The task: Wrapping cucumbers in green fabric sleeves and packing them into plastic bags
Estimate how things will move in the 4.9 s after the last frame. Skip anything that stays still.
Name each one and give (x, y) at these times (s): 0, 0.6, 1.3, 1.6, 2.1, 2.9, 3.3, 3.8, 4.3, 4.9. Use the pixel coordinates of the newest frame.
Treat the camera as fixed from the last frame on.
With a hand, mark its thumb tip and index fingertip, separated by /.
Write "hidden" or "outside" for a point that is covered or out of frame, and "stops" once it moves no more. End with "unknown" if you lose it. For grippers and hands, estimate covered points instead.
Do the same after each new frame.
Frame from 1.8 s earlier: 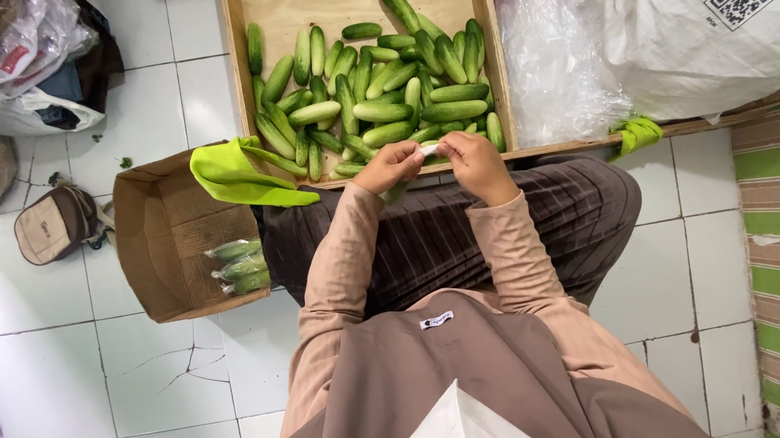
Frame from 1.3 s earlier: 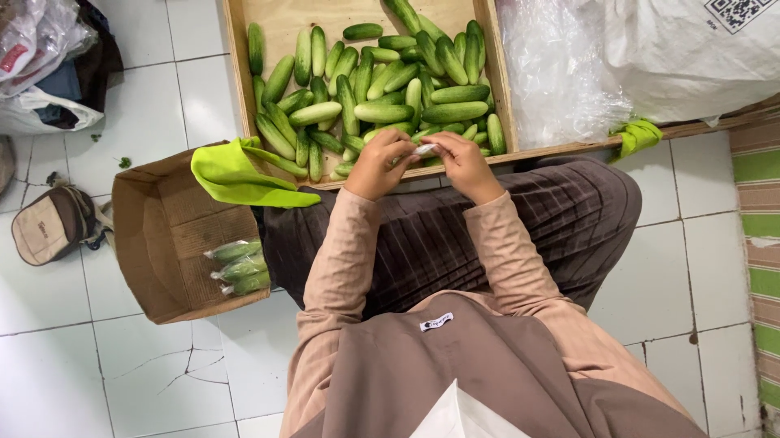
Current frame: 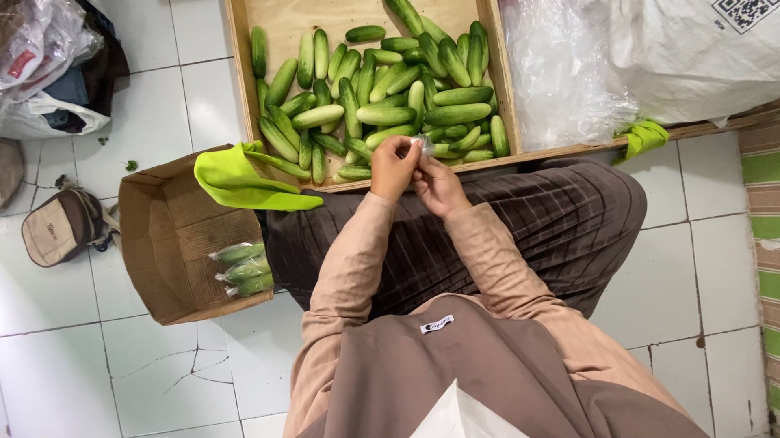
cucumber in a knotted clear bag: (423, 158) (431, 159) (427, 160) (428, 159) (428, 160) (426, 167) (427, 170) (420, 170) (424, 177) (432, 181)
left hand: (419, 142)/(415, 142) (435, 155)/(429, 154) (427, 152)/(428, 148) (429, 152)/(430, 146) (432, 155)/(428, 150) (429, 160)/(428, 160) (430, 164)/(429, 162) (419, 156)/(422, 152) (418, 158)/(417, 150) (434, 168)/(429, 168)
right hand: (418, 154)/(419, 160) (436, 155)/(438, 157) (431, 157)/(432, 158) (432, 160)/(433, 154) (437, 154)/(436, 151) (432, 154)/(426, 143) (430, 158)/(429, 156) (425, 157)/(425, 156) (428, 157)/(426, 150) (437, 152)/(436, 160)

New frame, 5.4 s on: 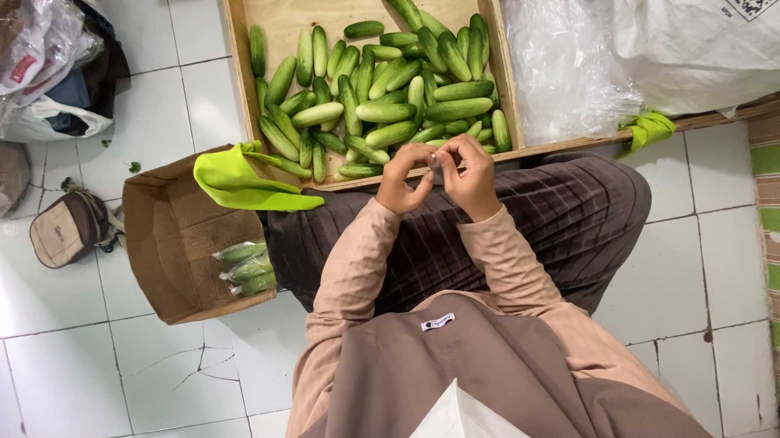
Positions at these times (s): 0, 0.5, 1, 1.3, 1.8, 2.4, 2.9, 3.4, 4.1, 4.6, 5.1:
cucumber in a knotted clear bag: (435, 174) (438, 177) (438, 184) (423, 172) (350, 173) (255, 219) (280, 224) (262, 232) (245, 242) stops
lime green cloth: (240, 181) (240, 181) (240, 181) (240, 181) (240, 181) (240, 181) (240, 181) (240, 181) (236, 202) (384, 139) (430, 175)
left hand: (435, 169)/(434, 164) (445, 169)/(441, 156) (449, 170)/(446, 158) (419, 156)/(420, 148) (280, 179)/(278, 172) (269, 257)/(245, 246) (253, 248)/(241, 238) (246, 249)/(233, 242) (226, 227)/(215, 214) (290, 181)/(282, 166) (371, 153)/(372, 125)
right hand: (438, 146)/(439, 156) (439, 155)/(438, 163) (440, 149)/(441, 158) (433, 147)/(423, 139) (326, 216)/(320, 199) (253, 243)/(244, 225) (267, 224)/(265, 220) (243, 244)/(231, 233) (222, 189)/(206, 189) (390, 124)/(405, 134) (430, 157)/(439, 170)

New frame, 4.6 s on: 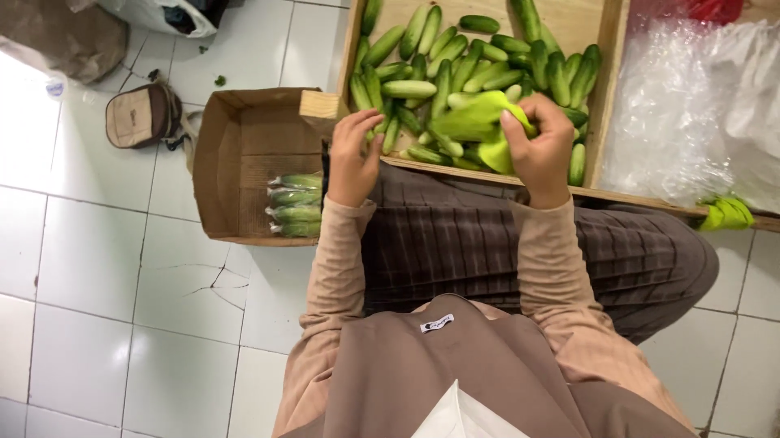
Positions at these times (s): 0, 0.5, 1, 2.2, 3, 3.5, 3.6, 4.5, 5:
lime green cloth: (487, 124) (501, 178) (508, 178) (496, 170) (498, 173) (489, 169) (487, 171) (480, 170) (471, 184)
pale-tipped green cucumber: (474, 128) (474, 128) (476, 130) (498, 155) (464, 163) (480, 161) (480, 155) (483, 152) (472, 150)
left hand: (382, 133)/(383, 115) (447, 138)/(458, 112) (473, 141)/(464, 121) (492, 177)/(497, 131) (449, 137)/(456, 133) (479, 141)/(490, 140) (480, 146)/(490, 145) (464, 138)/(478, 130) (470, 131)/(481, 138)
right hand: (504, 110)/(513, 125) (509, 160)/(512, 176) (517, 158)/(521, 177) (498, 151)/(507, 149) (510, 168)/(489, 175) (469, 156)/(517, 126) (472, 148)/(503, 133) (482, 150)/(479, 153) (469, 160)/(464, 161)

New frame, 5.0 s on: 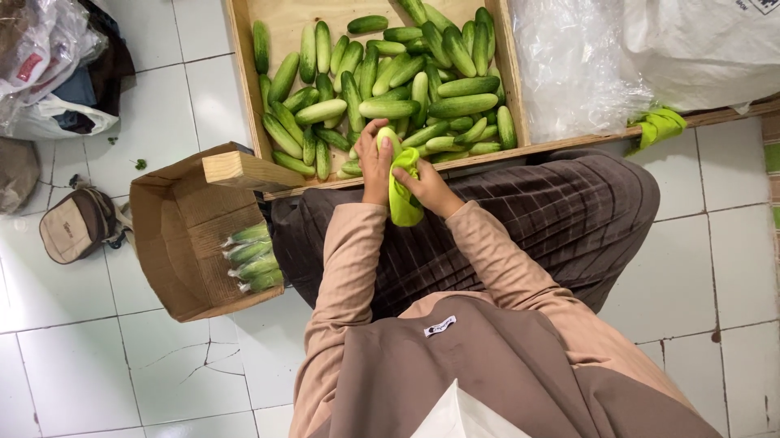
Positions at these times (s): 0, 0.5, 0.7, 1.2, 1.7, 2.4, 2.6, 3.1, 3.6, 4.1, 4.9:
lime green cloth: (405, 186) (412, 181) (415, 174) (402, 176) (409, 172) (415, 172) (417, 169) (417, 148) (434, 151) (413, 157) (415, 159)
pale-tipped green cucumber: (391, 156) (382, 149) (375, 154) (375, 155) (377, 153) (402, 140) (398, 140) (409, 152) (423, 178) (417, 153) (423, 134)
left hand: (384, 138)/(399, 139) (354, 133)/(373, 123) (339, 136)/(361, 128) (340, 134)/(365, 131) (340, 136)/(362, 132) (410, 139)/(394, 125) (396, 134)/(395, 133) (399, 142)/(401, 136) (434, 168)/(431, 143) (404, 145)/(409, 135) (391, 139)/(400, 148)
right hand: (393, 165)/(391, 167) (412, 156)/(407, 173) (415, 147)/(411, 167) (394, 182)/(396, 158) (414, 173)/(404, 175) (409, 158)/(404, 156) (421, 152)/(422, 168) (416, 150)/(426, 112) (453, 116)/(446, 141) (401, 153)/(413, 126) (408, 156)/(421, 137)

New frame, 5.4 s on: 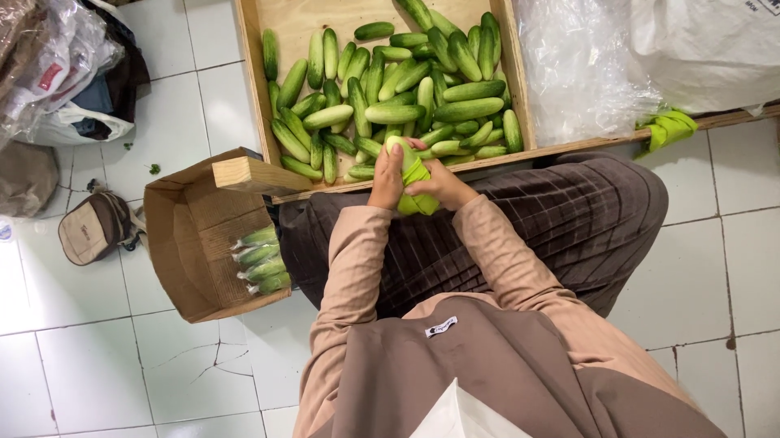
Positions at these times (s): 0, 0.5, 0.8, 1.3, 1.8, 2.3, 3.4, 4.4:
lime green cloth: (417, 189) (412, 193) (406, 196) (398, 188) (399, 191) (355, 155) (241, 173) (241, 173)
pale-tipped green cucumber: (403, 161) (384, 159) (377, 162) (366, 168) (368, 168) (319, 191) (264, 192) (527, 169)
left hand: (395, 143)/(412, 146) (353, 143)/(378, 139) (342, 143)/(373, 139) (330, 149)/(358, 145) (329, 147)/(360, 144) (336, 188)/(328, 168) (278, 167)/(265, 171) (534, 125)/(533, 100)
right hand: (401, 190)/(398, 176) (396, 174)/(396, 183) (395, 180)/(401, 194) (398, 187)/(401, 188) (397, 196)/(396, 191) (348, 168)/(350, 139) (314, 187)/(305, 161) (514, 173)/(521, 168)

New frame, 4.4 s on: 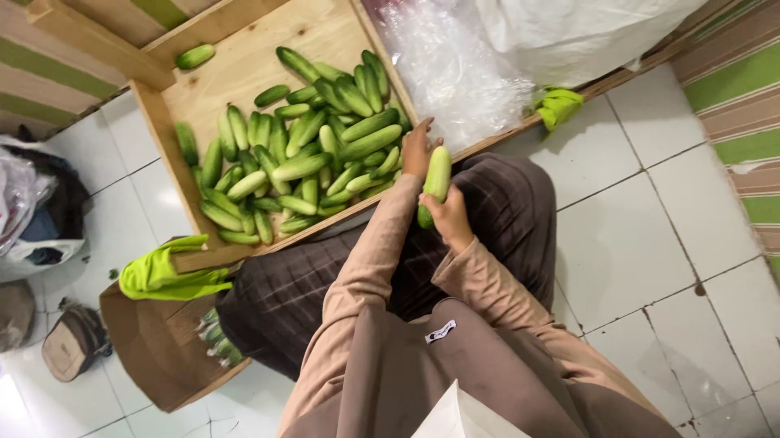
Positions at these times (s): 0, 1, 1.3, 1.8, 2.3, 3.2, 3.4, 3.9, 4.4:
pale-tipped green cucumber: (434, 186) (430, 187) (430, 184) (436, 178) (454, 175) (376, 219) (367, 213) (350, 205) (334, 217)
small clear plastic bag: hidden hidden hidden (425, 125) (405, 169) (339, 211) (331, 197) (310, 191) (304, 200)
left hand: (441, 139)/(432, 117) (424, 118)/(430, 84) (431, 114)/(431, 108) (421, 97)/(417, 95) (381, 167)/(378, 161) (351, 211)/(345, 194) (336, 200)/(332, 199) (321, 202)/(298, 205) (313, 205)/(293, 205)
right hand: (421, 194)/(430, 186) (419, 196)/(426, 188) (418, 192)/(425, 185) (424, 184)/(431, 176) (447, 187)/(441, 171) (375, 243)/(354, 213) (362, 235)/(346, 198) (354, 231)/(354, 182) (337, 237)/(325, 193)

